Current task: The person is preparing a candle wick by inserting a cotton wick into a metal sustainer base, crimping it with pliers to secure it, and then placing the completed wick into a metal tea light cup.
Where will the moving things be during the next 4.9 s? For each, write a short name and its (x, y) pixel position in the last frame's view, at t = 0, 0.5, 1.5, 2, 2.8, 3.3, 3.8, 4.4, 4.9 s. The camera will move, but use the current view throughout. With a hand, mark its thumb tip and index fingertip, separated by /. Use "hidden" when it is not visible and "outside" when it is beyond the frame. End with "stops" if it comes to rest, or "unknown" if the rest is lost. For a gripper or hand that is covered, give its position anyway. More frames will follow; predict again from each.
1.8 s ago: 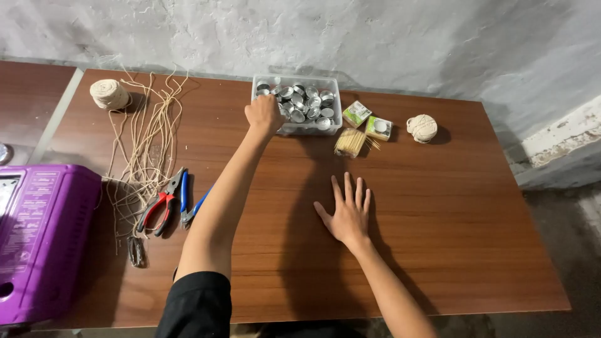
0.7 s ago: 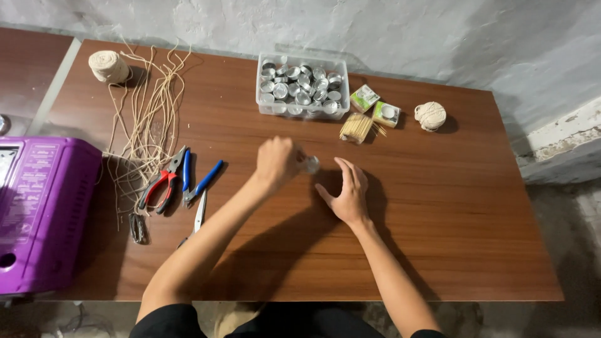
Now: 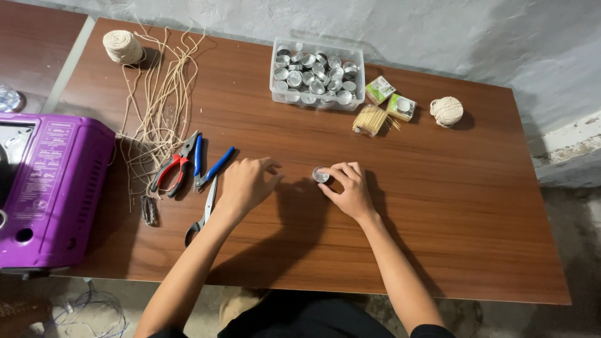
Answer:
dark wire bundle: (149, 210) (149, 210) (146, 205) (145, 203) (216, 183) (274, 169) (274, 166) (263, 136) (263, 133)
left hand: (279, 177)/(278, 169) (229, 200)/(225, 194) (184, 197)/(164, 186) (159, 208)/(140, 196) (223, 190)/(215, 178) (273, 177)/(266, 170) (271, 174)/(268, 169) (260, 143)/(259, 127) (229, 180)/(210, 157)
right hand: (321, 185)/(321, 172) (320, 185)/(321, 174) (323, 182)/(332, 162) (323, 182)/(331, 162) (322, 185)/(323, 166) stops

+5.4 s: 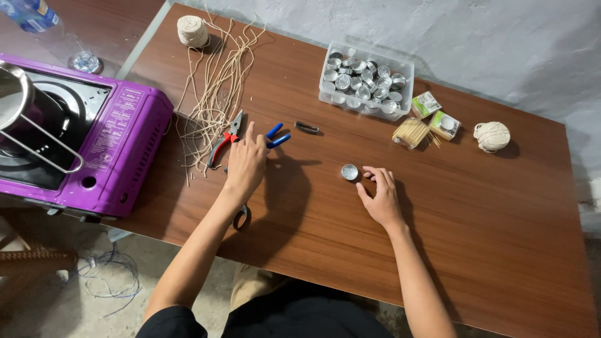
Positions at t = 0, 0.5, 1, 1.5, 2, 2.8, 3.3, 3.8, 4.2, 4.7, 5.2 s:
dark wire bundle: (307, 128) (307, 128) (307, 128) (307, 128) (307, 128) (320, 129) (346, 148) (347, 150) (335, 150) (334, 151) (330, 148)
blue-handled wire cutters: (273, 137) (351, 141) (371, 141) (362, 139) stops
black-handled scissors: (241, 215) (241, 215) (241, 215) (258, 188) (299, 164) (329, 163) stops
left hand: (265, 152)/(259, 147) (334, 149)/(339, 141) (358, 154)/(361, 146) (259, 207)/(243, 189) (289, 173)/(283, 165) (307, 129)/(316, 121) (343, 154)/(342, 139) (344, 151)/(342, 143) (342, 150)/(344, 142) (345, 156)/(344, 144) (339, 147)/(340, 141)
right hand: (358, 186)/(364, 170) (362, 172)/(390, 132) (372, 157)/(393, 127) (364, 159)/(388, 131) (363, 160)/(387, 133) (372, 152)/(389, 133) (355, 154)/(359, 142) (354, 158)/(360, 143) (350, 164)/(360, 150) (368, 154)/(380, 147) (372, 152)/(384, 143)

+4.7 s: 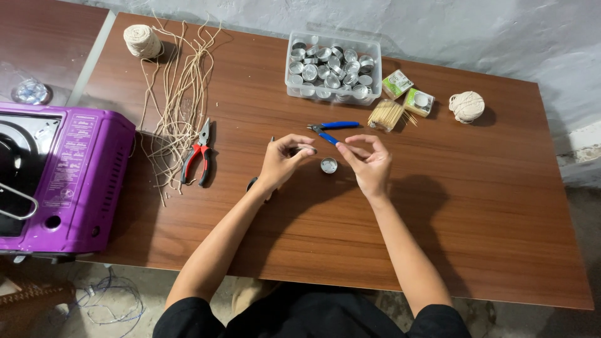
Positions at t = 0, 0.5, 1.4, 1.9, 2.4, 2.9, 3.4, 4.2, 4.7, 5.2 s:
dark wire bundle: (304, 148) (300, 146) (305, 144) (305, 146) (302, 142) (294, 133) (305, 138) (307, 138) stops
blue-handled wire cutters: (329, 131) (329, 131) (329, 131) (329, 131) (329, 134) (357, 132) (336, 167) (331, 168) stops
left hand: (316, 152)/(314, 140) (310, 144)/(310, 137) (311, 145)/(312, 138) (309, 143)/(309, 132) (302, 137)/(302, 132) (291, 131)/(291, 125) (305, 139)/(305, 139) (305, 140)/(303, 143) stops
right hand: (339, 147)/(350, 138) (343, 144)/(354, 133) (349, 143)/(368, 129) (354, 141)/(371, 130) (336, 154)/(339, 122) (353, 147)/(355, 128) (348, 168)/(324, 166) (334, 170)/(322, 172) stops

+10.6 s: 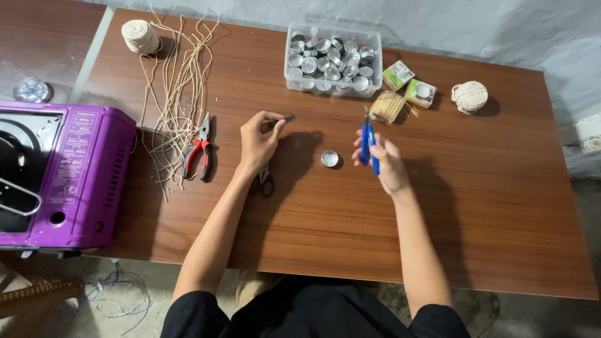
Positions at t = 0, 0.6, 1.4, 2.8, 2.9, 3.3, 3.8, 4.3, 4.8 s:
dark wire bundle: (284, 119) (304, 124) (310, 130) stops
blue-handled wire cutters: (368, 142) (370, 139) (254, 174) (234, 179) stops
left hand: (284, 120)/(282, 116) (302, 122)/(293, 123) (253, 173)/(250, 183) (178, 131)/(177, 132) (176, 124)/(175, 123) (182, 142)/(182, 138) (168, 154)/(171, 152) (185, 141)/(182, 138) (166, 112)/(167, 113)
right hand: (371, 146)/(359, 133) (360, 147)/(371, 137) (295, 198)/(289, 171) (307, 192)/(301, 177) stops

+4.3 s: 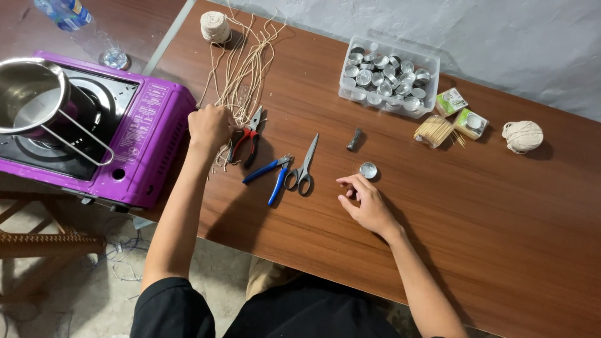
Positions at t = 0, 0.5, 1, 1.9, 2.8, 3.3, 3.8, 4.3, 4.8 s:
short cotton wick piece: hidden hidden (356, 109) (359, 124) stops
left hand: (235, 129)/(232, 126) (224, 99)/(225, 99) (350, 110)/(348, 106) (221, 168)/(214, 152) (296, 133)/(297, 123) (329, 135)/(326, 126) (329, 135)/(325, 124) (327, 133)/(326, 125) (288, 174)/(268, 156)
right hand: (342, 198)/(339, 183) (343, 197)/(339, 181) (395, 168)/(396, 160) (361, 191)/(363, 192) (363, 191)/(368, 186) (360, 189)/(364, 186) (360, 186)/(363, 185) (380, 142)/(382, 143) (381, 144)/(383, 145)

